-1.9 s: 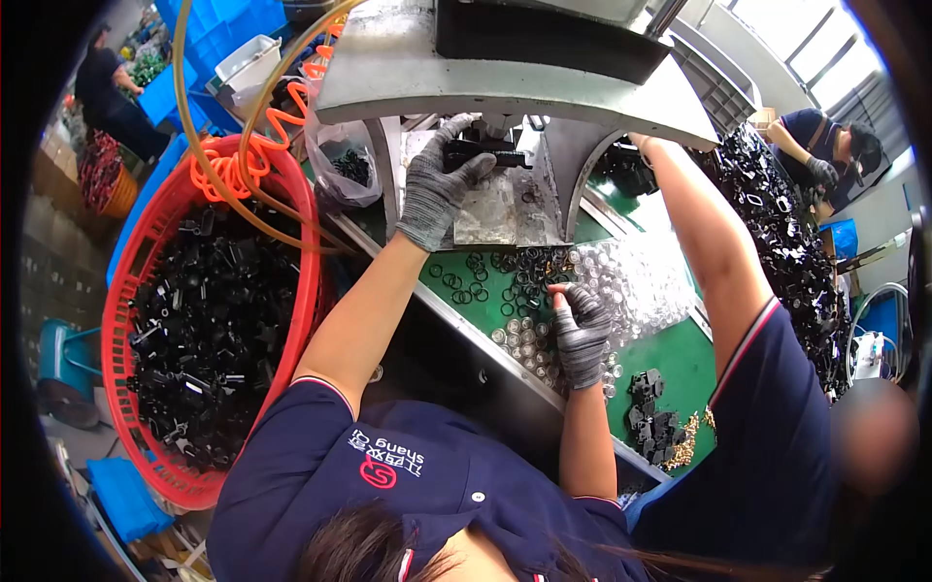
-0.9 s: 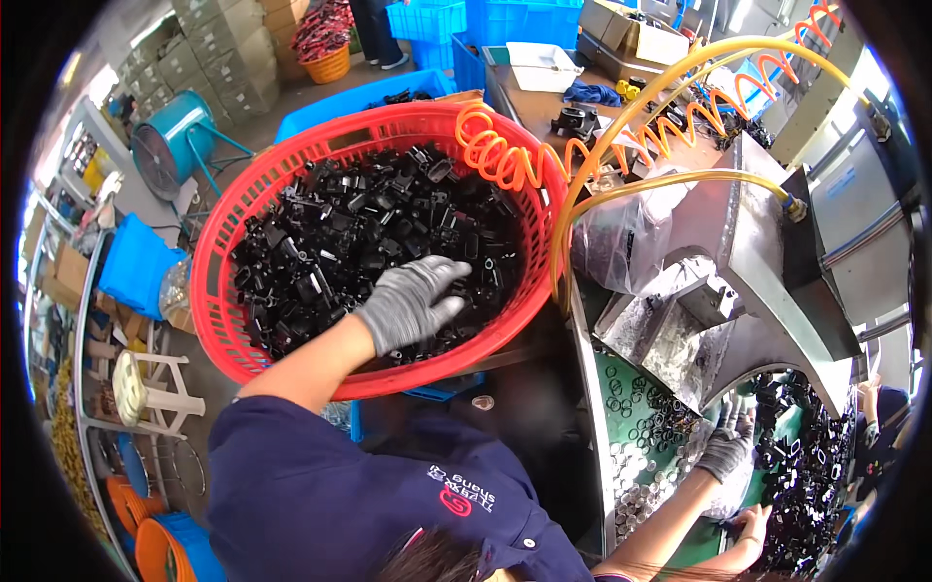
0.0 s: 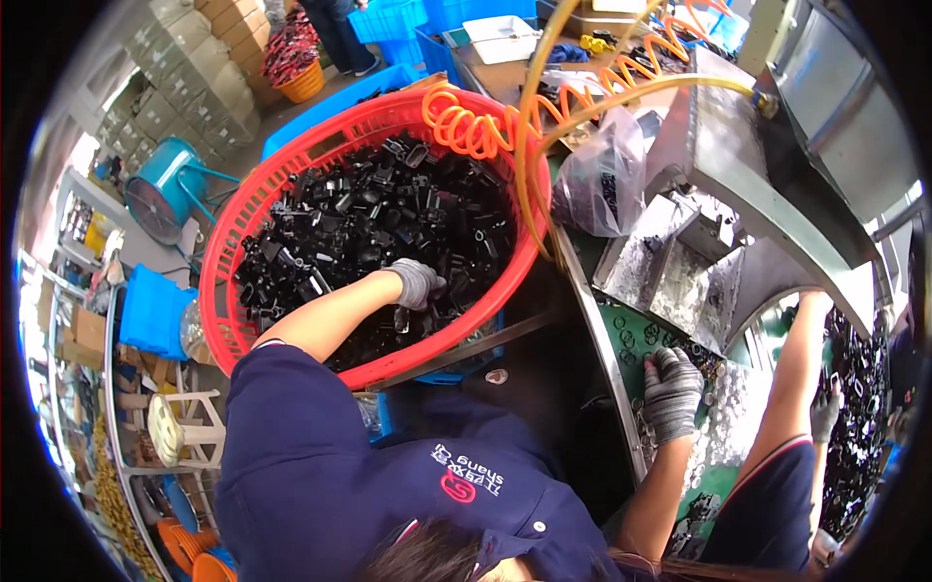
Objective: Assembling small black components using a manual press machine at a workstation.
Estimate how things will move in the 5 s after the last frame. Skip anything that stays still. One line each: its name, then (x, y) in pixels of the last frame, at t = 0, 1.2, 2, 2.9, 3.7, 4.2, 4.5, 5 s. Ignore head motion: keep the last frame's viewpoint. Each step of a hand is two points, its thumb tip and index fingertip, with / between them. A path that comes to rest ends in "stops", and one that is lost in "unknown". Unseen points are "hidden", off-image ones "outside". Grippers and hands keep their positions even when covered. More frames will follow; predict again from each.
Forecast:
black plastic housing: hidden (391, 283) (678, 386) (647, 405) (656, 377) (658, 378) (659, 366) (707, 286)
left hand: (421, 311)/(435, 289) (402, 274)/(407, 264) (648, 402)/(669, 334) (588, 423)/(637, 370) (624, 398)/(641, 353) (631, 409)/(646, 357) (629, 405)/(646, 344) (687, 309)/(684, 254)
right hand: (652, 366)/(657, 365) (679, 358)/(685, 351) (686, 404)/(693, 401) (617, 421)/(628, 387) (705, 408)/(713, 395) (681, 397)/(684, 386) (649, 395)/(661, 373) (703, 386)/(718, 369)

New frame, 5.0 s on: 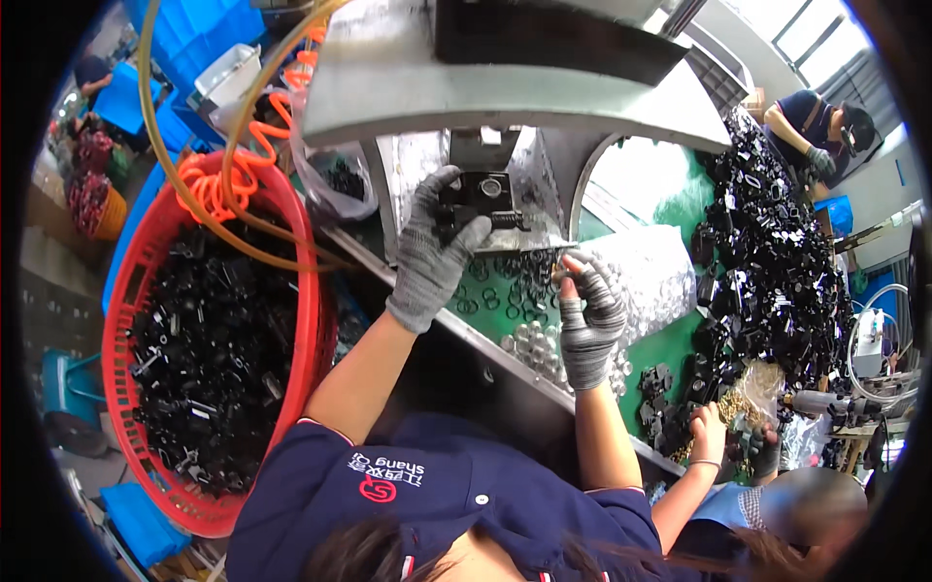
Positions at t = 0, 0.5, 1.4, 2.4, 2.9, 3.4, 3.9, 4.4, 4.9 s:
black plastic housing: (481, 202) (483, 163) (488, 151) (655, 177) (629, 146) stops
black plastic housing: hidden hidden hidden hidden (206, 271) (450, 362) (468, 359) (475, 366) (462, 325)
left hand: (490, 229)/(458, 176) (492, 174)/(470, 141) (495, 156)/(476, 129) (260, 326)/(238, 285) (218, 288)/(193, 252) (414, 342)/(459, 324) (457, 354)/(482, 311) (476, 396)/(471, 320) (471, 353)/(454, 303)
right hand: (562, 286)/(567, 263) (559, 284)/(558, 274) (554, 289)/(550, 281) (665, 224)/(658, 211) (520, 274)/(517, 260) (526, 303)/(533, 293) (492, 368)/(501, 342) (503, 352)/(500, 332) (527, 334)/(520, 320)

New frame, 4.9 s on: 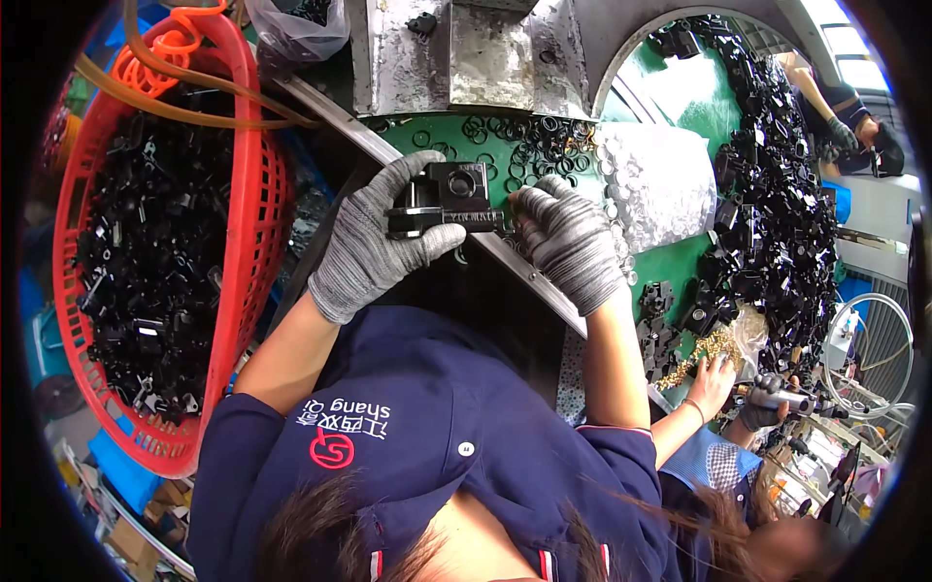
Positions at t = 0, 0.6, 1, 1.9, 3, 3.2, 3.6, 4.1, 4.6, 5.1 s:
black plastic housing: (449, 201) (465, 218) (466, 201) outside (565, 132) (633, 138) hidden hidden hidden hidden
black plastic housing: hidden hidden hidden hidden hidden hidden hidden (183, 262) (427, 242) (459, 198)
left hand: (458, 238)/(439, 171) (470, 248)/(463, 167) (465, 242)/(466, 153) (515, 3)/outside (574, 149)/(562, 69) (504, 233)/(482, 127) (213, 255)/(192, 228) (181, 249)/(180, 236) (413, 233)/(436, 193) (465, 217)/(463, 166)
right hand: (525, 220)/(518, 201) (498, 218)/(506, 195) (496, 193)/(506, 155) (570, 185)/(571, 174) (612, 144)/(605, 110) (657, 145)/(636, 120) (664, 121)/(650, 102) (512, 173)/(510, 157) (541, 187)/(541, 176) (487, 239)/(497, 222)

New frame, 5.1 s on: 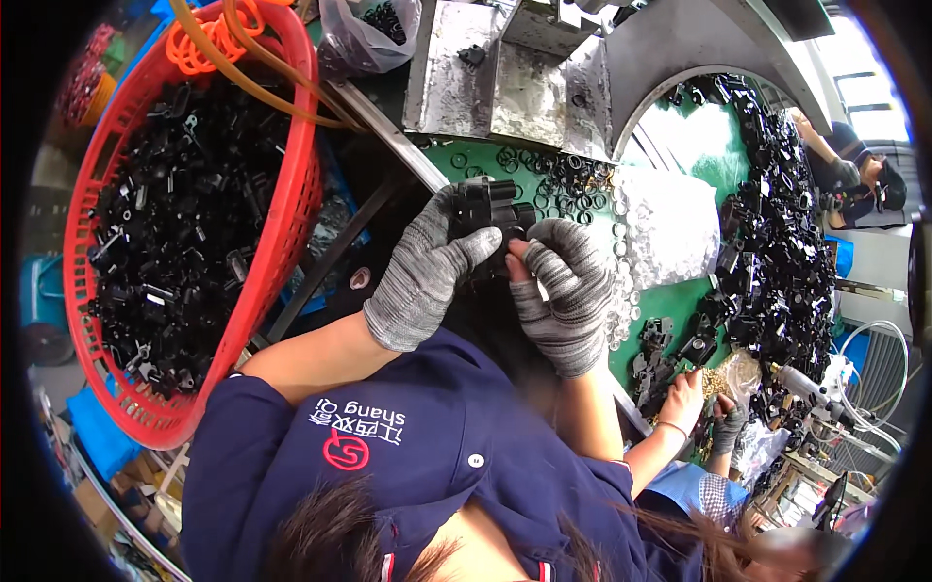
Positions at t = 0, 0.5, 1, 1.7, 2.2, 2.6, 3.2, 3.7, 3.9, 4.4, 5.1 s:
black plastic housing: (488, 218) (504, 234) (502, 247) (499, 245) (498, 225) (526, 76) (546, 34) (542, 34) (545, 35) (596, 186) hidden
left hand: (492, 235)/(494, 190) (503, 256)/(508, 189) (496, 262)/(514, 208) (498, 281)/(509, 199) (499, 260)/(506, 176) (540, 103)/(513, 50) (555, 45)/(535, 12) (559, 46)/(533, 8) (561, 47)/(536, 13) (560, 230)/(570, 167) (543, 287)/(562, 275)
right hand: (509, 258)/(521, 243) (520, 258)/(526, 226) (608, 235)/(616, 229) (530, 254)/(543, 242) (528, 229)/(539, 194) (589, 229)/(595, 212) (580, 228)/(580, 217) (577, 226)/(578, 214) (582, 232)/(583, 218) (631, 188)/(606, 173) (658, 326)/(665, 307)

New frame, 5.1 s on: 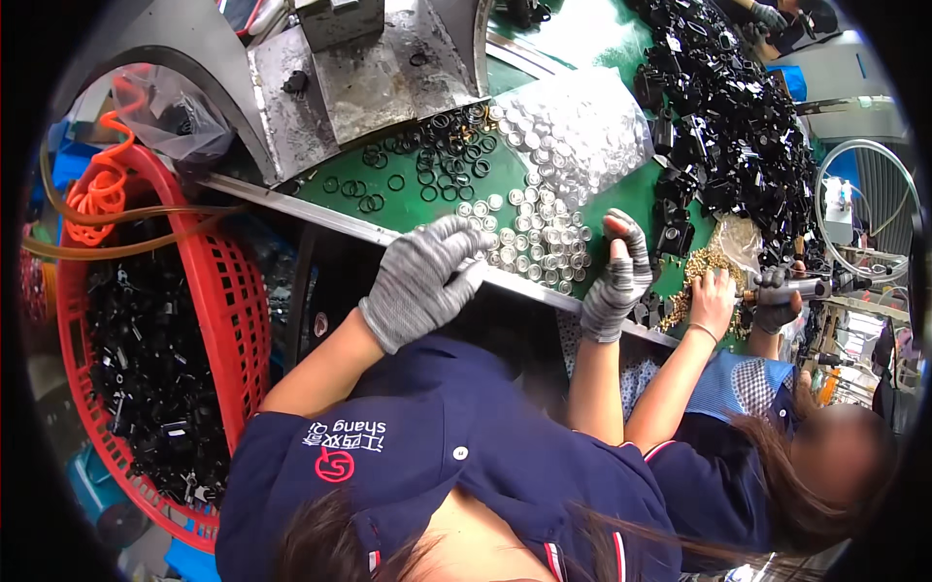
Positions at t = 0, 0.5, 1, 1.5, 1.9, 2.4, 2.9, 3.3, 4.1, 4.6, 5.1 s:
black plastic housing: hidden hidden hidden hidden (200, 235) (298, 315) (362, 226) (378, 247) (365, 238) (373, 226) (361, 126)
left hand: (472, 258)/(485, 237) (396, 225)/(400, 204) (197, 316)/(164, 287) (224, 253)/(195, 230) (210, 239)/(195, 217) (284, 318)/(270, 258) (378, 238)/(336, 210) (397, 280)/(337, 228) (389, 265)/(357, 208) (408, 258)/(359, 182) (380, 156)/(328, 97)
right hand: (615, 239)/(615, 217) (540, 202)/(543, 175) (486, 164)/(477, 156) (491, 162)/(486, 157) (489, 166)/(485, 158) (391, 260)/(387, 244) (413, 242)/(414, 228) (413, 257)/(418, 214) (442, 194)/(444, 182) (410, 217)/(392, 196) (474, 165)/(470, 138)

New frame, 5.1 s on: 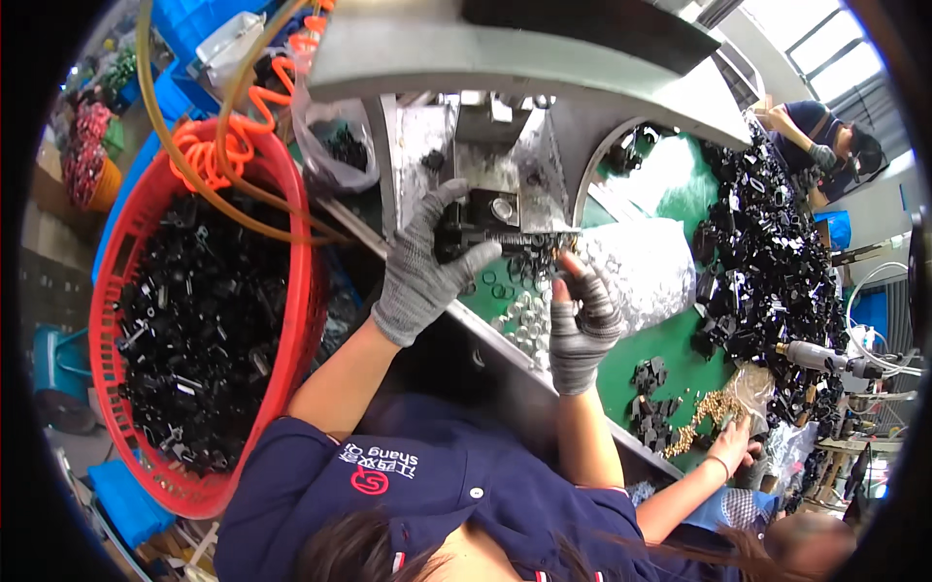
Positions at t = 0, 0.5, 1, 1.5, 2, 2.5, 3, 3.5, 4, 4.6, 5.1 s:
black plastic housing: (482, 223) (491, 131) (494, 129) (481, 146) (667, 200) hidden hidden hidden hidden hidden hidden
black plastic housing: hidden hidden hidden hidden hidden hidden (167, 249) (421, 340) (459, 312) (474, 324) (479, 346)
left hand: (489, 252)/(463, 188) (503, 142)/(479, 115) (504, 140)/(483, 113) (497, 166)/(478, 132) (364, 344)/(341, 276) (217, 231)/(208, 216) (183, 254)/(177, 246) (405, 358)/(398, 324) (477, 345)/(455, 284) (481, 355)/(467, 283) (481, 373)/(478, 307)
right hand: (556, 283)/(560, 261) (568, 284)/(565, 270) (564, 289)/(561, 278) (572, 277)/(576, 258) (676, 229)/(657, 211) (534, 264)/(528, 250) (529, 239)/(528, 227) (537, 218)/(536, 210) (537, 278)/(538, 273) (503, 332)/(508, 306) (489, 339)/(489, 305)

